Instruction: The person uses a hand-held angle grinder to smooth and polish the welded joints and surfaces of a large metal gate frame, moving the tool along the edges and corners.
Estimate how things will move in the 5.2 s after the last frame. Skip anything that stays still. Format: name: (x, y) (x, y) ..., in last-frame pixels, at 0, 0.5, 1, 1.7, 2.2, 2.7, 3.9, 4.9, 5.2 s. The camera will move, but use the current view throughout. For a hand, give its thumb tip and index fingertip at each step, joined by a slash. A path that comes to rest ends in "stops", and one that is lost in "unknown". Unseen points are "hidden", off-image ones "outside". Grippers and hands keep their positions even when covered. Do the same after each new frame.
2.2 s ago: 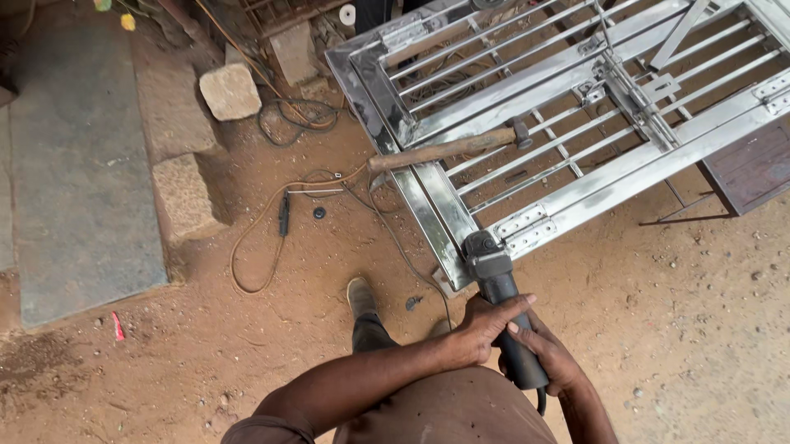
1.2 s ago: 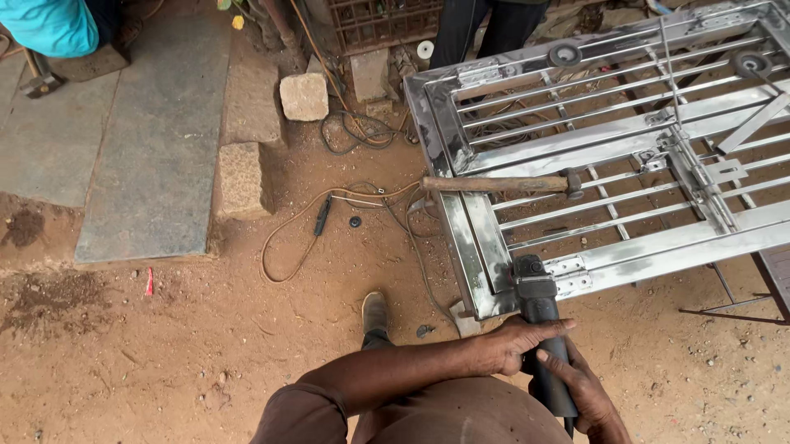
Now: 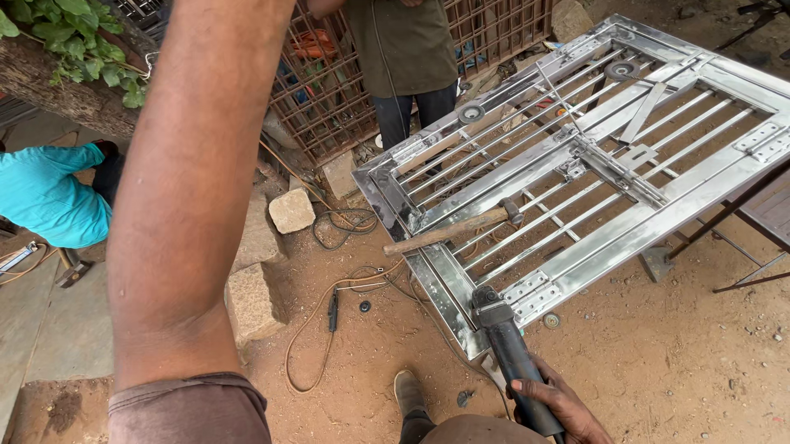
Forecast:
black and grey corded angle grinder: (511, 350) (506, 346) (511, 353) (504, 347) (514, 348) (504, 354) (503, 343) (493, 335) (495, 361)
right hand: (517, 380)/(525, 361) (510, 374)/(511, 358) (514, 378)/(514, 359) (509, 383)/(522, 354) (498, 369)/(500, 354) (481, 382)/(486, 375) (469, 372)/(485, 377) (459, 365)/(475, 376) (452, 377)/(471, 392)

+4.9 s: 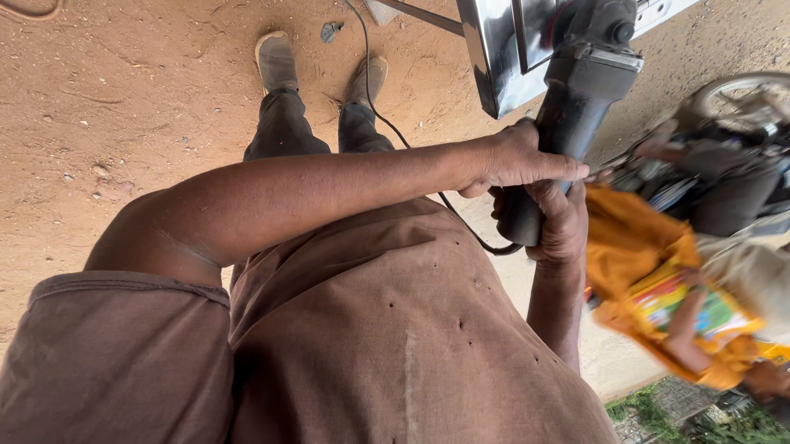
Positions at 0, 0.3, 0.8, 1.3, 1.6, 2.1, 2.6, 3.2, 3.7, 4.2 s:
black and grey corded angle grinder: (571, 115) (556, 153) (556, 141) (557, 141) (553, 133) (547, 124) (541, 157) (565, 136) (592, 115) (598, 124)
left hand: (581, 180)/(568, 170) (572, 205)/(538, 181) (574, 196)/(538, 167) (574, 195)/(537, 166) (569, 191)/(529, 161) (562, 185)/(529, 155) (555, 208)/(524, 177) (578, 193)/(550, 159) (609, 173)/(591, 145) (624, 168)/(613, 141)
right hand: (530, 180)/(519, 168) (524, 206)/(509, 190) (525, 198)/(509, 178) (523, 198)/(510, 179) (523, 202)/(505, 179) (515, 193)/(499, 171) (503, 211)/(492, 199) (522, 200)/(515, 176) (559, 188)/(548, 165) (575, 196)/(573, 154)

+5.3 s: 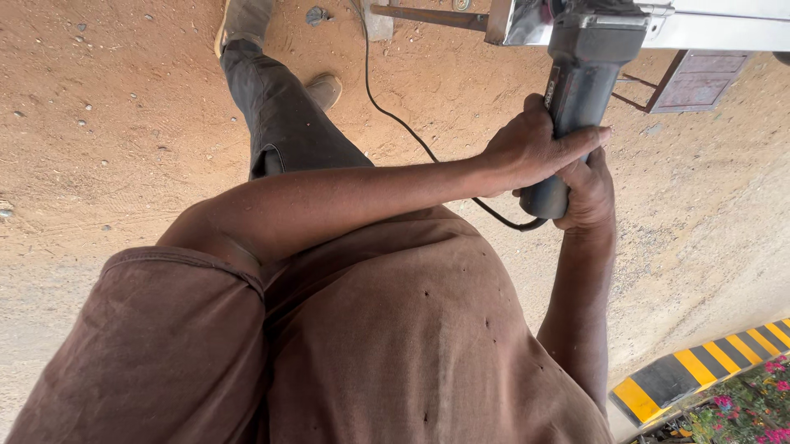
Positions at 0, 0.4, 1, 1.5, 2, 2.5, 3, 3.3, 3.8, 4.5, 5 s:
black and grey corded angle grinder: (581, 90) (593, 43) (554, 121) (563, 103) (545, 124) (562, 103) (562, 109) (561, 110) (544, 123) (542, 133) (541, 132)
left hand: (603, 134)/(550, 114) (619, 86)/(573, 71) (570, 175)/(527, 147) (575, 162)/(528, 136) (559, 178)/(510, 151) (573, 160)/(529, 134) (566, 165)/(530, 143) (568, 165)/(528, 141) (558, 177)/(509, 148) (552, 189)/(504, 159) (554, 189)/(505, 158)
right hand: (559, 148)/(551, 113) (569, 105)/(552, 84) (524, 182)/(514, 159) (531, 170)/(513, 148) (520, 188)/(504, 164) (526, 165)/(508, 153) (520, 167)/(507, 156) (523, 169)/(515, 153) (520, 191)/(509, 159) (514, 200)/(504, 176) (514, 202)/(505, 175)

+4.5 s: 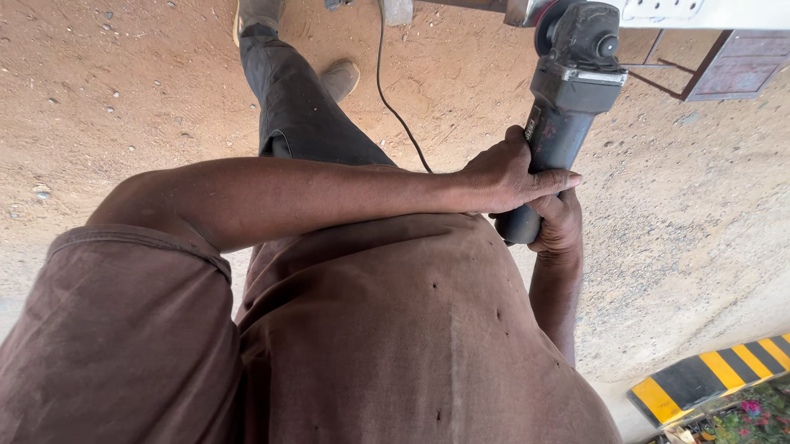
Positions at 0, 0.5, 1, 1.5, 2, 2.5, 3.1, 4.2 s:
black and grey corded angle grinder: (560, 123) (559, 122) (558, 123) (575, 107) (577, 110) (573, 105) (564, 98) (451, 103)
left hand: (568, 182)/(520, 150) (570, 182)/(521, 149) (571, 182)/(530, 146) (583, 166)/(542, 140) (584, 170)/(547, 142) (586, 167)/(563, 157) (574, 164)/(550, 135) (472, 118)/(451, 121)
right hand: (528, 193)/(519, 168) (528, 194)/(520, 167) (523, 191)/(516, 168) (532, 173)/(520, 156) (532, 170)/(522, 154) (535, 173)/(531, 145) (516, 161)/(521, 141) (403, 172)/(460, 148)

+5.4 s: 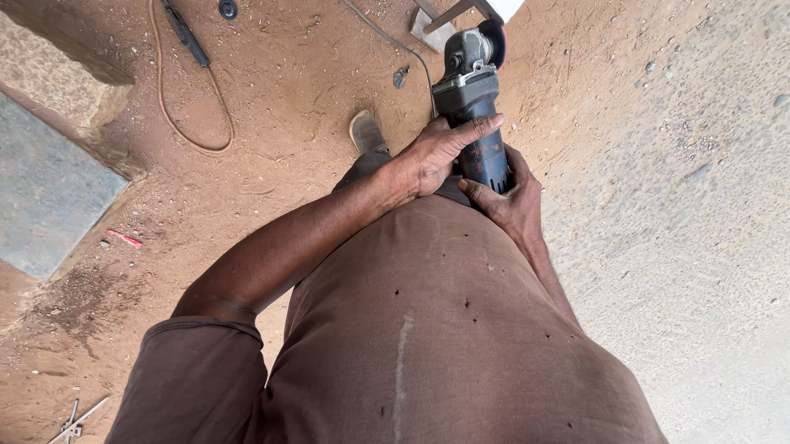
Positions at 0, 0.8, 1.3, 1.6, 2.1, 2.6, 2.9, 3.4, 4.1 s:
black and grey corded angle grinder: (473, 116) (487, 107) (444, 20) (448, 68) (462, 24) (477, 37) (468, 51) (466, 27) (466, 36)
left hand: (492, 123)/(486, 124) (503, 143)/(494, 126) (481, 64)/(457, 13) (473, 106)/(452, 53) (501, 60)/(463, 26) (514, 72)/(479, 37) (511, 87)/(475, 53) (501, 60)/(468, 30) (504, 68)/(471, 33)
right hand: (460, 186)/(495, 147) (466, 188)/(494, 142) (423, 105)/(422, 60) (412, 130)/(406, 96) (439, 96)/(418, 69) (454, 107)/(435, 85) (446, 126)/(420, 105) (455, 104)/(419, 72) (458, 109)/(422, 83)

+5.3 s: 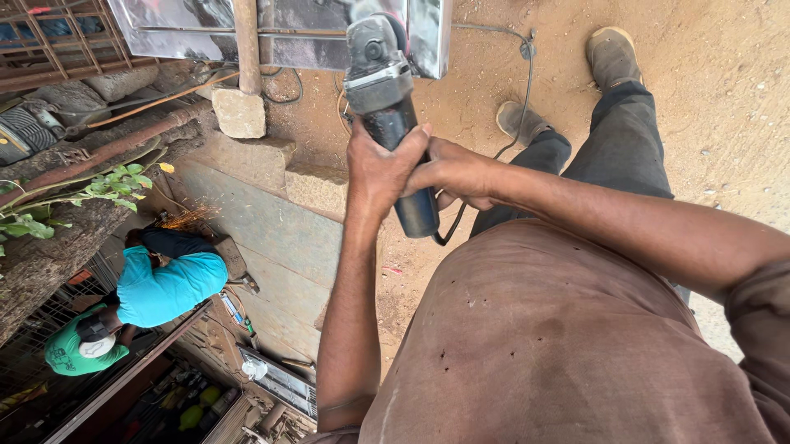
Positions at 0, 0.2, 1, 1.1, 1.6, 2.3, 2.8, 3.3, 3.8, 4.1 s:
black and grey corded angle grinder: (390, 123) (409, 136) (395, 110) (395, 112) (393, 108) (385, 123) (414, 143) (452, 154) (518, 63) (490, 38)
left hand: (425, 133)/(395, 117) (440, 147)/(410, 128) (432, 124)/(400, 107) (434, 125)/(401, 107) (430, 121)/(398, 103) (419, 130)/(389, 114) (450, 153)/(415, 134) (477, 171)/(434, 151) (533, 129)/(481, 86) (506, 62)/(508, 35)
right hand: (404, 189)/(394, 160) (416, 203)/(407, 177) (411, 181)/(402, 155) (412, 183)/(402, 154) (408, 180)/(397, 149) (399, 189)/(389, 157) (428, 210)/(416, 179) (461, 220)/(452, 190) (538, 172)/(536, 114) (528, 131)/(532, 39)

